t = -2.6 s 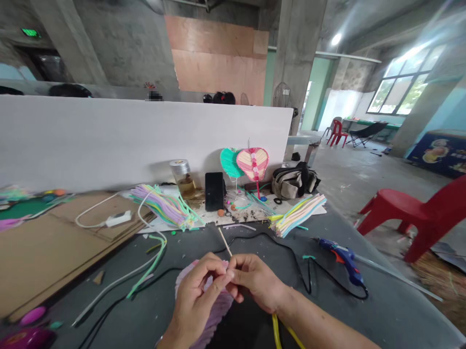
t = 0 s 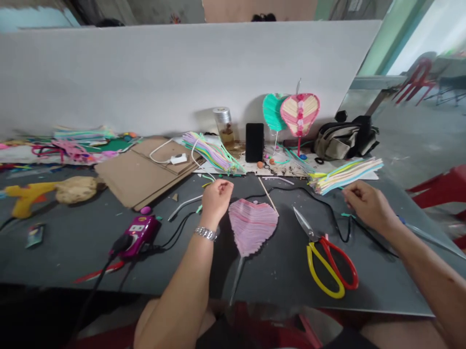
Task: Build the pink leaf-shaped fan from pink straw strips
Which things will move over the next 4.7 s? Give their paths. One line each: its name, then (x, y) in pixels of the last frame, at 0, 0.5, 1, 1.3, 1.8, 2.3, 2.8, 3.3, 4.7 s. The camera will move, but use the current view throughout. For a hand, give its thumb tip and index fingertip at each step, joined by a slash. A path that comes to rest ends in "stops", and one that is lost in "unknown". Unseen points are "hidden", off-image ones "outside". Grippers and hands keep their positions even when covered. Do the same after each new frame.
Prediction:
pink leaf-shaped fan: (252, 226) (263, 232) (265, 237) (266, 238) (262, 239) (264, 239) (263, 239) (263, 238) (271, 243)
bundle of yellow, white and pastel strips: (347, 174) (347, 174) (347, 174) (341, 177) (360, 176) (370, 178) (342, 177) (349, 174) (349, 174)
left hand: (232, 184)/(232, 187) (250, 201)/(246, 199) (256, 205)/(255, 209) (258, 204)/(254, 209) (257, 205)/(254, 209) (256, 205)/(253, 209) (256, 205)/(252, 209) (254, 205)/(252, 208) (252, 213)/(256, 213)
right hand: (344, 191)/(345, 196) (336, 185)/(337, 195) (342, 170)/(338, 172) (342, 181)/(336, 173) (346, 178)/(348, 174) (364, 182)/(366, 174) (349, 177)/(345, 164) (351, 189)/(344, 187) (236, 165)/(233, 166)

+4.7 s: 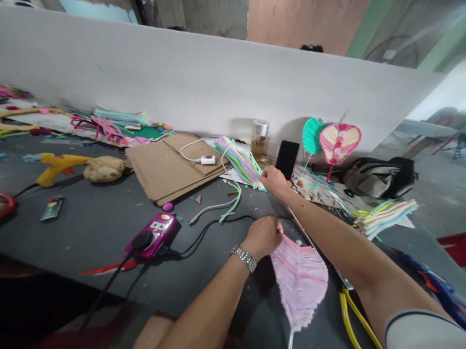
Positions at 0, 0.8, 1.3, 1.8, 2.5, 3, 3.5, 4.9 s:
pink leaf-shaped fan: (300, 279) (297, 274) (297, 274) (297, 274) (297, 274) (297, 274) (297, 274) (308, 346)
long pink strip: hidden (317, 242) outside hidden hidden hidden outside outside
left hand: (278, 237)/(283, 239) (261, 194)/(259, 187) outside/(411, 318) outside unknown
right hand: (265, 179)/(261, 180) (394, 331)/(396, 342) unknown

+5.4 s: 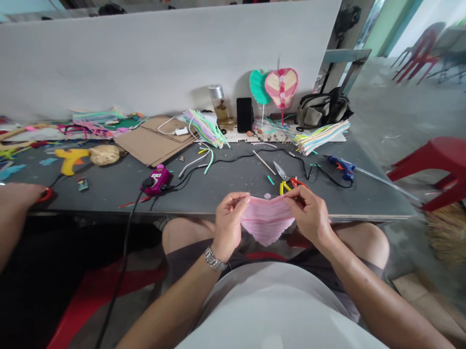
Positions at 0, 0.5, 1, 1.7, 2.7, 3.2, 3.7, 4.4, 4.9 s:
pink leaf-shaped fan: (266, 218) (266, 218) (261, 221) (261, 224) (259, 228) (260, 228) (263, 232) (261, 233) (260, 229)
long pink strip: (280, 198) (279, 197) (262, 199) (257, 200) (255, 204) (254, 205) (254, 209) (254, 211) (254, 207)
left hand: (250, 198)/(247, 196) (252, 196)/(249, 199) (254, 199)/(252, 199) (256, 201)/(256, 201) (255, 204)/(252, 199) (254, 204)/(252, 198) (255, 206)/(257, 202) (251, 206)/(252, 210) (248, 202)/(248, 208)
right hand: (287, 200)/(285, 201) (288, 199)/(282, 199) (268, 201)/(263, 210) (261, 204)/(255, 206) (260, 205)/(255, 209) (258, 204)/(254, 211) (262, 205)/(256, 214) (261, 211)/(256, 215) (269, 210)/(259, 213)

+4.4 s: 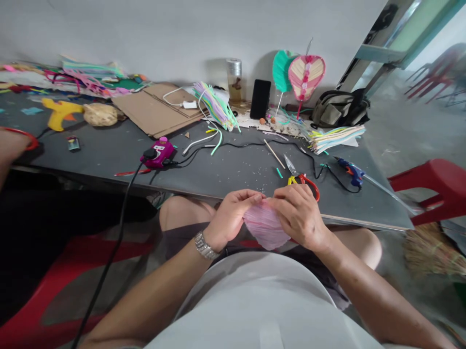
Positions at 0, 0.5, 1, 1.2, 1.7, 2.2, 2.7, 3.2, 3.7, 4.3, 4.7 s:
left hand: (267, 196)/(264, 200) (263, 192)/(260, 198) (263, 193)/(258, 198) (259, 191)/(255, 197) (257, 191)/(254, 197) (262, 194)/(255, 199) (261, 193)/(255, 201) (258, 190)/(251, 196) (263, 194)/(256, 198) stops
right hand: (275, 203)/(268, 206) (282, 203)/(270, 205) (279, 202)/(269, 204) (279, 202)/(268, 202) (286, 201)/(278, 202) (281, 203)/(279, 209) (283, 202)/(280, 208) (287, 198)/(276, 201) (289, 199)/(277, 206) (285, 200)/(274, 208) (286, 196)/(276, 203)

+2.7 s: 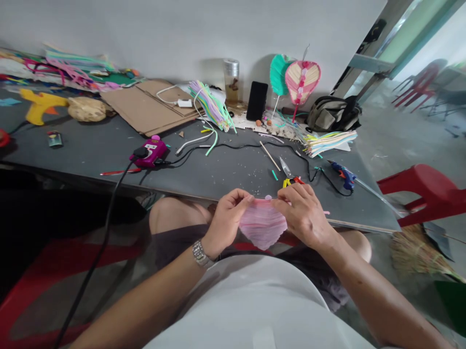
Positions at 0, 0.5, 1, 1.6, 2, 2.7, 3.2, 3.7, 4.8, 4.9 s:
right hand: (279, 205)/(275, 211) (283, 201)/(272, 204) (285, 202)/(273, 209) (281, 203)/(270, 211) (282, 199)/(272, 206) (280, 201)/(273, 196) (275, 197)/(269, 196) (275, 198)/(272, 195) (273, 198)/(263, 203) (272, 197)/(263, 204)

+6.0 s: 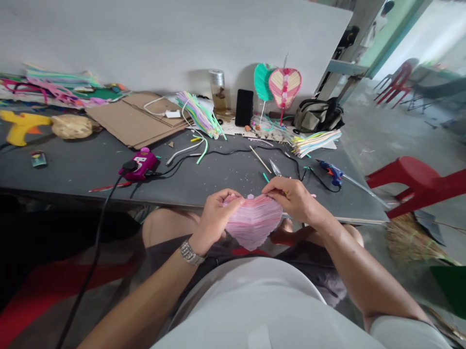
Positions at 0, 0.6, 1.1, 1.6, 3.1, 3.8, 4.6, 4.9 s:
pink leaf-shaped fan: (253, 221) (253, 224) (253, 225) (253, 216) (254, 222) (256, 196) (223, 195) (229, 196)
long pink strip: (261, 198) (260, 201) (257, 203) (255, 192) (260, 198) (268, 170) (226, 211) (234, 218)
left hand: (245, 199)/(242, 204) (246, 200)/(243, 205) (248, 201)/(245, 205) (235, 187)/(235, 192) (242, 193)/(239, 198) (228, 162)/(230, 164) (204, 203)/(203, 209) (210, 212)/(209, 219)
right hand: (272, 193)/(262, 198) (278, 201)/(263, 205) (265, 201)/(260, 204) (263, 192)/(261, 198) (271, 200)/(263, 203) (285, 170)/(279, 178) (230, 217)/(222, 220) (239, 221)/(230, 224)

